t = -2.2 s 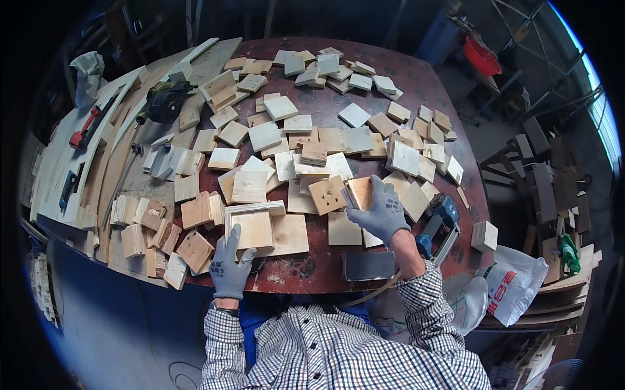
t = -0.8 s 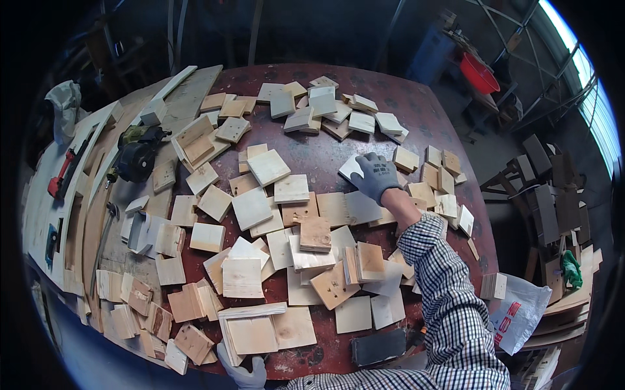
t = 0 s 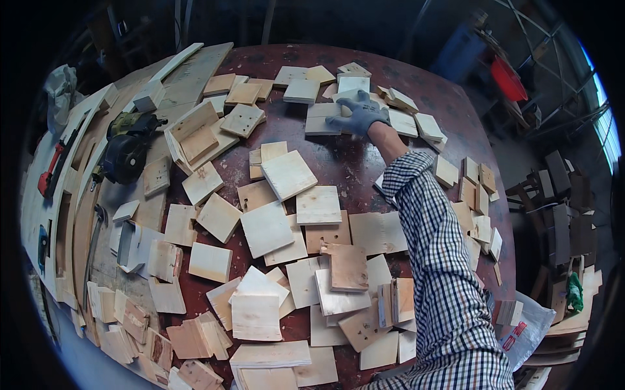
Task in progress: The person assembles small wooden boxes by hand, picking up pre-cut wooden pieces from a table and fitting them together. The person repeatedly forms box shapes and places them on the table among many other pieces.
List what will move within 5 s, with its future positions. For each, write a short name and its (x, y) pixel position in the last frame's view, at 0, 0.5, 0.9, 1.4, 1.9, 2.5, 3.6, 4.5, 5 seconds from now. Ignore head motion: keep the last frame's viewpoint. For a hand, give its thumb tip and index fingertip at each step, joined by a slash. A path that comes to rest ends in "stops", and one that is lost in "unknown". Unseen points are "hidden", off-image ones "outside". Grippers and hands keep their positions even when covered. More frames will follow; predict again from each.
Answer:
cream wooden square: (352, 102) (378, 175) (423, 174) (431, 274) (413, 294) stops
greyish wooden square: (323, 119) (343, 185) stops
whitish wooden block: (353, 86) (358, 147) stops
whitish wooden square: (481, 228) (481, 228) (481, 228) (481, 228) (481, 228) (481, 228) (495, 220) (484, 231) (482, 235)
left hand: outside/(247, 378) outside/(243, 377) outside/(236, 374) (259, 381)/(222, 363) (236, 367)/(206, 353) (223, 358)/(196, 351) (221, 360)/(197, 352) (256, 375)/(222, 360) (261, 379)/(228, 364)
right hand: (329, 125)/(343, 104) (380, 187)/(378, 162) (431, 174)/(431, 163) (444, 259)/(438, 246) (467, 259)/(471, 236) (488, 267)/(492, 260) (502, 221)/(492, 226) (478, 245)/(477, 247) (470, 250)/(473, 244)

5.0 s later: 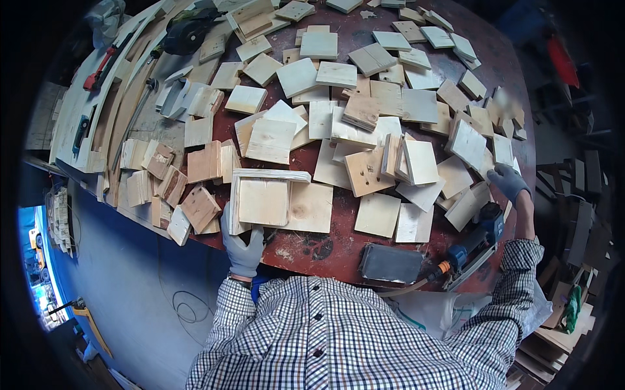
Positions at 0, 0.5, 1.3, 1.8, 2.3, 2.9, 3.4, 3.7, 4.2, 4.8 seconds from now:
pale grained wooden square: (270, 140) (270, 140) (292, 114) (278, 197) (265, 194) (268, 191) (262, 182) (252, 215) (378, 205) (379, 184)
light wooden square: (422, 192) (422, 192) (422, 192) (422, 192) (422, 192) (422, 192) (422, 192) (418, 183) (435, 181) (428, 182)
left hand: (258, 227)/(233, 203) (263, 228)/(236, 204) (274, 220)/(245, 196) (270, 227)/(237, 201) (272, 223)/(249, 201) (262, 214)/(256, 178) (254, 201)/(252, 170) (251, 233)/(245, 205) (363, 217)/(381, 199) (364, 200)/(374, 174)
right hand: (490, 174)/(495, 173) (368, 129)/(382, 126) (288, 104)/(295, 90) (289, 193)/(295, 174) (274, 198)/(281, 176) (297, 213)/(306, 187) (424, 200)/(439, 186) (412, 187)/(433, 171) (441, 174)/(446, 164) (395, 212)/(426, 201)

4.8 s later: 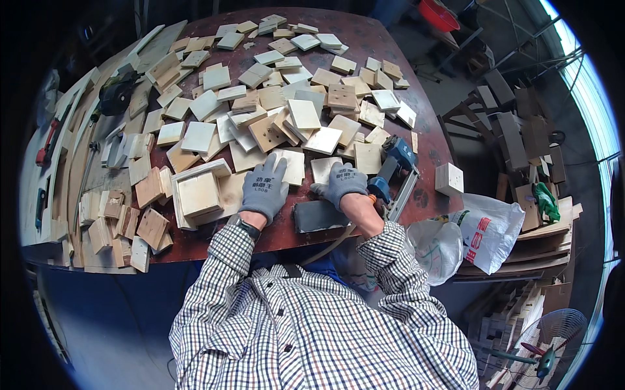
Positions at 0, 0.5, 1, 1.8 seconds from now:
pale wooden square with small knot: (325, 171) (312, 169) (224, 193) (191, 196)
left hand: (282, 187)/(282, 161) (268, 205)/(258, 179) (229, 201)/(244, 190) (202, 208)/(180, 183)
right hand: (313, 187)/(339, 169) (316, 194)/(319, 164) (264, 219)/(270, 165) (212, 199)/(214, 172)

